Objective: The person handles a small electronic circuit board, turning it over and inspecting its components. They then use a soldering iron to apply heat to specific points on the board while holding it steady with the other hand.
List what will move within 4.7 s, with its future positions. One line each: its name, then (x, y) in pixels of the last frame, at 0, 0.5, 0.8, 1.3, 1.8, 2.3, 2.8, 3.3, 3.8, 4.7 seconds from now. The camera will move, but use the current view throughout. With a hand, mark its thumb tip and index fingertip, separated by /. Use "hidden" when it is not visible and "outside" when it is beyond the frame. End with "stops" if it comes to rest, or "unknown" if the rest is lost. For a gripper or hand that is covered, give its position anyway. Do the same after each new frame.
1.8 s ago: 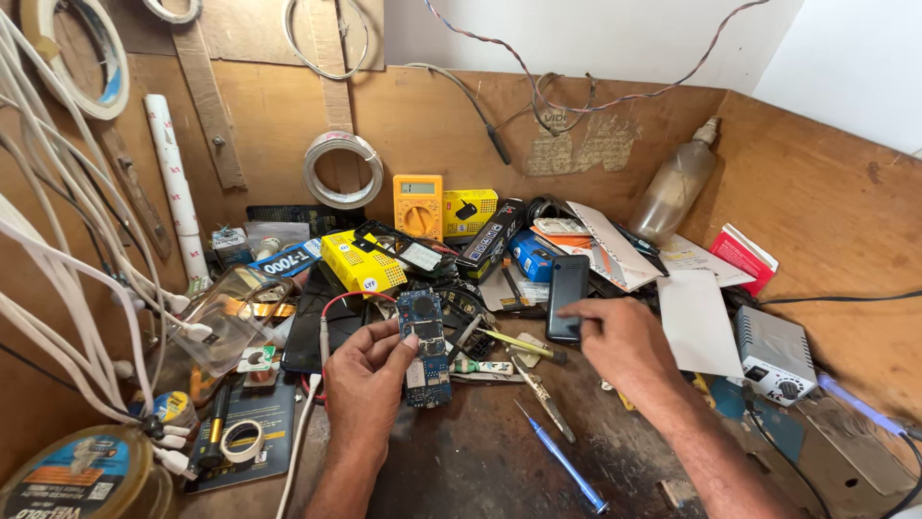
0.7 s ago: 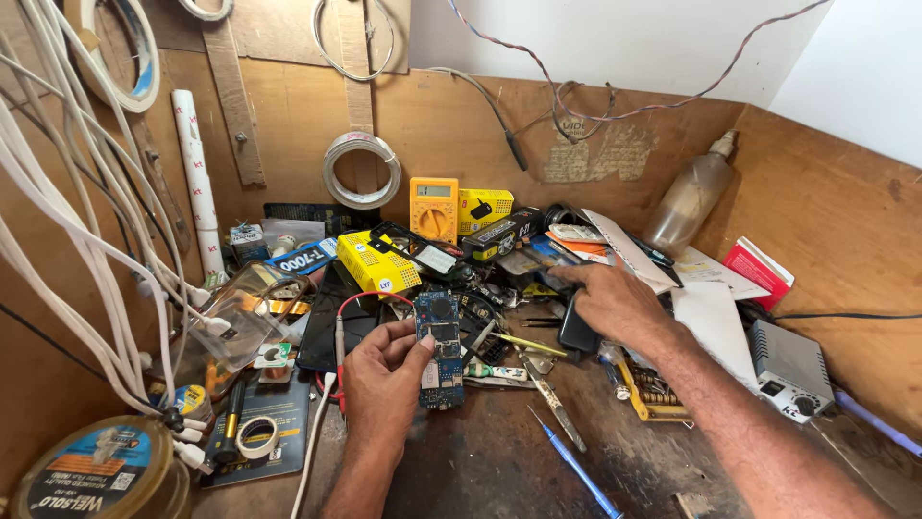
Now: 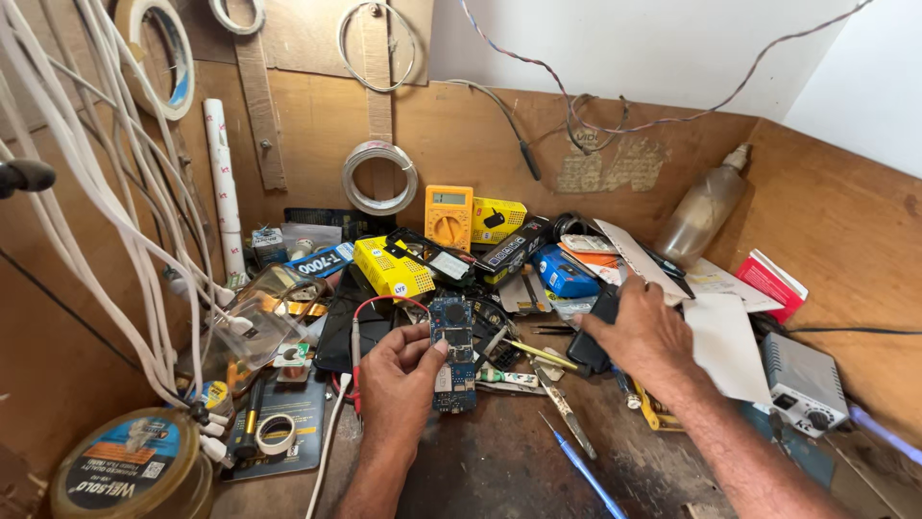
black mobile phone: (596, 327) (618, 315) (645, 308) (631, 283) (556, 306) (531, 298) (529, 310) (529, 310) (531, 294) (505, 307)
right hand: (574, 323)/(625, 288) (591, 339)/(647, 281) (654, 299)/(685, 274) (655, 285)/(658, 280) (579, 310)/(587, 298) (549, 328)/(558, 315) (600, 345)/(631, 339) (619, 334)/(594, 320) (628, 321)/(588, 296) (602, 304)/(607, 301)

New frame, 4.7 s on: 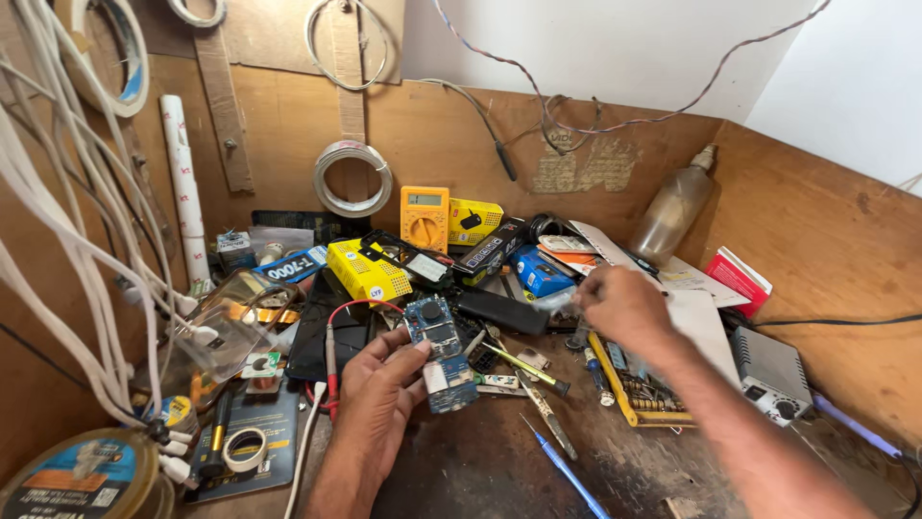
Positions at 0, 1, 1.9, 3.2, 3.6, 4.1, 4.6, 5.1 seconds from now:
blue circuit board: (439, 353) (462, 381) (459, 382) (453, 360) (456, 368) (452, 368) (439, 358) (435, 358)
thin blue screwdriver: (566, 470) (566, 470) (566, 470) (566, 470) (566, 470) (566, 470) (570, 470) (535, 461)
thin rubber band: hidden hidden (499, 344) (458, 350) (459, 360) hidden hidden hidden
left hand: (422, 342)/(417, 328) (456, 376)/(456, 349) (457, 378)/(462, 337) (441, 358)/(437, 346) (444, 363)/(443, 348) (447, 367)/(445, 354) (436, 357)/(432, 348) (431, 351)/(428, 338)
right hand: (579, 303)/(583, 300) (486, 346)/(484, 353) (520, 313)/(496, 316) (472, 349)/(476, 338) (469, 349)/(473, 348) (479, 347)/(483, 347) (537, 419)/(557, 409) (543, 467)/(524, 429)

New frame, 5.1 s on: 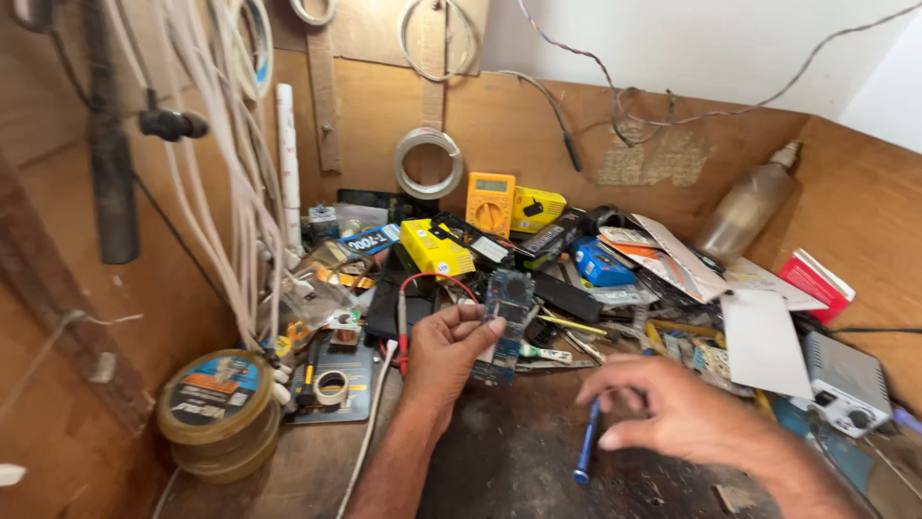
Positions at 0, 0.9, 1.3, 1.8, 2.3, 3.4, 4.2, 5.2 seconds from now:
blue circuit board: (501, 329) (520, 346) (512, 343) (527, 355) (531, 375) (507, 328) (558, 364) (518, 338)
thin blue screwdriver: (591, 430) hidden hidden hidden (559, 358) stops
thin rubber band: hidden (540, 326) (541, 325) (553, 336) (562, 329) (542, 360) (576, 343) (521, 332)
left hand: (499, 321)/(495, 311) (512, 345)/(519, 335) (508, 338)/(518, 324) (524, 350)/(532, 339) (534, 373)/(528, 340) (502, 321)/(501, 296) (538, 372)/(542, 320) (513, 332)/(511, 311)
right hand: (598, 438)/(580, 402) (548, 324)/(527, 315) (560, 328)/(533, 327) (577, 322)/(572, 344) (591, 324)/(558, 304) (585, 345)/(600, 367) (573, 304)/(562, 319) (550, 338)/(538, 337)

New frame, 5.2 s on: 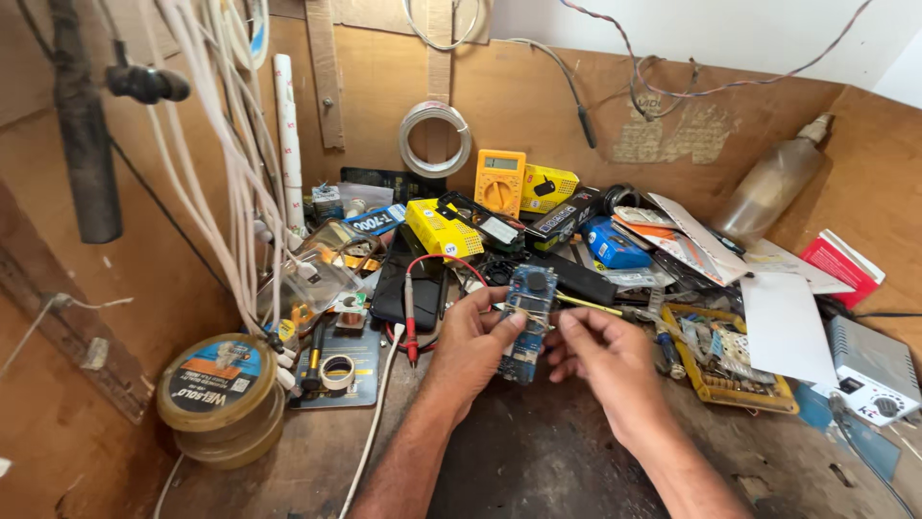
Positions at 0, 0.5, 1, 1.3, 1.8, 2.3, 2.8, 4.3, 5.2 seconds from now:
blue circuit board: (526, 323) (477, 305) (529, 351) stops
thin rubber band: (530, 317) (475, 297) (521, 358) hidden hidden hidden hidden hidden hidden
amber solder flux jar: (220, 396) (220, 396) (220, 396) (220, 396) (220, 396) (220, 396) hidden (450, 325) (508, 306)
round lid with blue and black label: (215, 378) (215, 378) (215, 378) (215, 378) (215, 378) (215, 378) hidden (456, 302) (526, 305)
left hand: (522, 316)/(519, 294) (457, 286)/(473, 268) (523, 378)/(520, 319) (534, 397)/(514, 323) (511, 396)/(490, 329) (402, 346)/(375, 310) (251, 395)/(215, 345) (478, 346)/(432, 248) (514, 342)/(508, 255)
right hand: (561, 323)/(548, 322) (530, 321)/(542, 308) (558, 291)/(567, 294) (563, 288)/(572, 293) (586, 286)/(594, 289) (561, 290)/(571, 293) (563, 293)/(572, 297) (560, 292)/(566, 285) (511, 337)/(533, 277)

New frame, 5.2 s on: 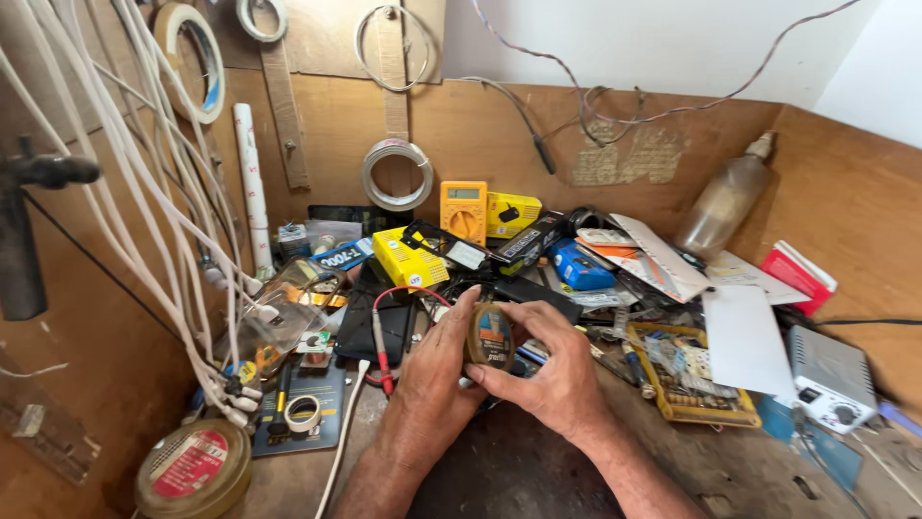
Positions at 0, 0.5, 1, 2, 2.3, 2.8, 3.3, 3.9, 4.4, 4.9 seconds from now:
amber solder flux jar: (475, 339) (498, 310) (485, 304) (470, 337) (473, 344) (471, 335) (475, 337) (424, 317) (419, 317) (438, 323)
round lid with blue and black label: (493, 337) (516, 305) (502, 297) (595, 299) (595, 296) (627, 294) (625, 308) stops
dark-handled precision screwdriver: (638, 372) (638, 372) (638, 372) (638, 372) (638, 372) (638, 372) (638, 372) (638, 366) (715, 318) (638, 373)
left hand: (484, 375)/(471, 288) (497, 366)/(475, 270) (466, 263)/(509, 297) (434, 294)/(499, 290) (446, 304)/(507, 292) (441, 300)/(499, 289) (444, 299)/(503, 292) (390, 295)/(437, 273) (384, 294)/(432, 271) (404, 297)/(451, 277)
right hand: (479, 372)/(499, 308) (509, 335)/(522, 276) (484, 335)/(497, 278) (581, 338)/(590, 270) (580, 332)/(586, 267) (607, 327)/(635, 264) (646, 403)/(657, 366) (643, 396)/(678, 379) (695, 320)/(701, 308) (622, 377)/(630, 361)

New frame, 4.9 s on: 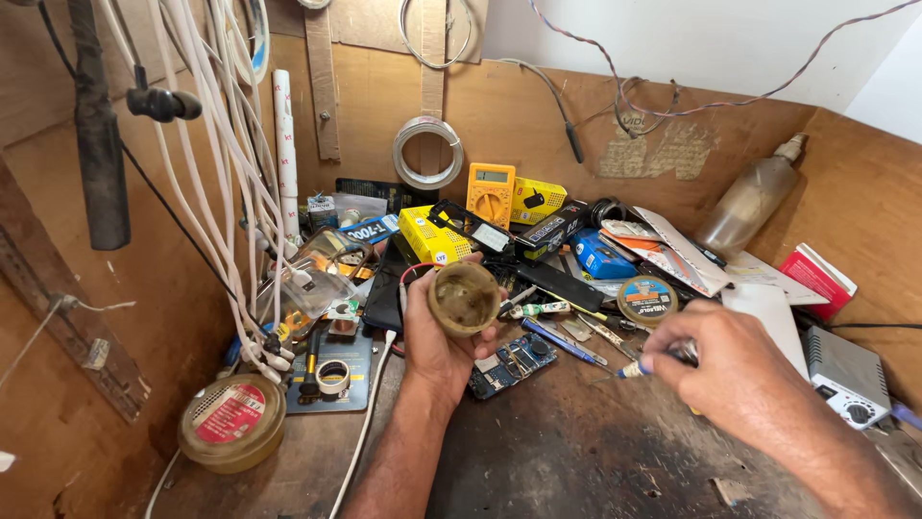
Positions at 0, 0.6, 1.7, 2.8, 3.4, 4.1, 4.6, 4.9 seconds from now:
blue circuit board: (511, 365) (511, 365) (511, 365) (511, 365) (512, 373) (507, 325) (500, 326) (468, 301)
amber solder flux jar: (464, 298) (475, 309) (481, 316) (648, 351) (637, 345) stops
dark-handled precision screwdriver: (660, 360) (625, 356) (536, 329) (746, 333) (665, 344) (581, 319) (533, 292) (566, 320)
left hand: (431, 272)/(477, 255) (445, 272)/(501, 260) (452, 283)/(515, 277) (666, 390)/(629, 307) (528, 374)/(497, 341) (500, 329)/(493, 302) (508, 358)/(485, 299) (474, 326)/(452, 276)
right hand: (641, 364)/(650, 350) (595, 348)/(587, 330) (517, 322)/(509, 310) (754, 329)/(731, 322) (671, 343)/(649, 334) (575, 323)/(569, 318) (531, 297)/(533, 293) (551, 313)/(551, 302)

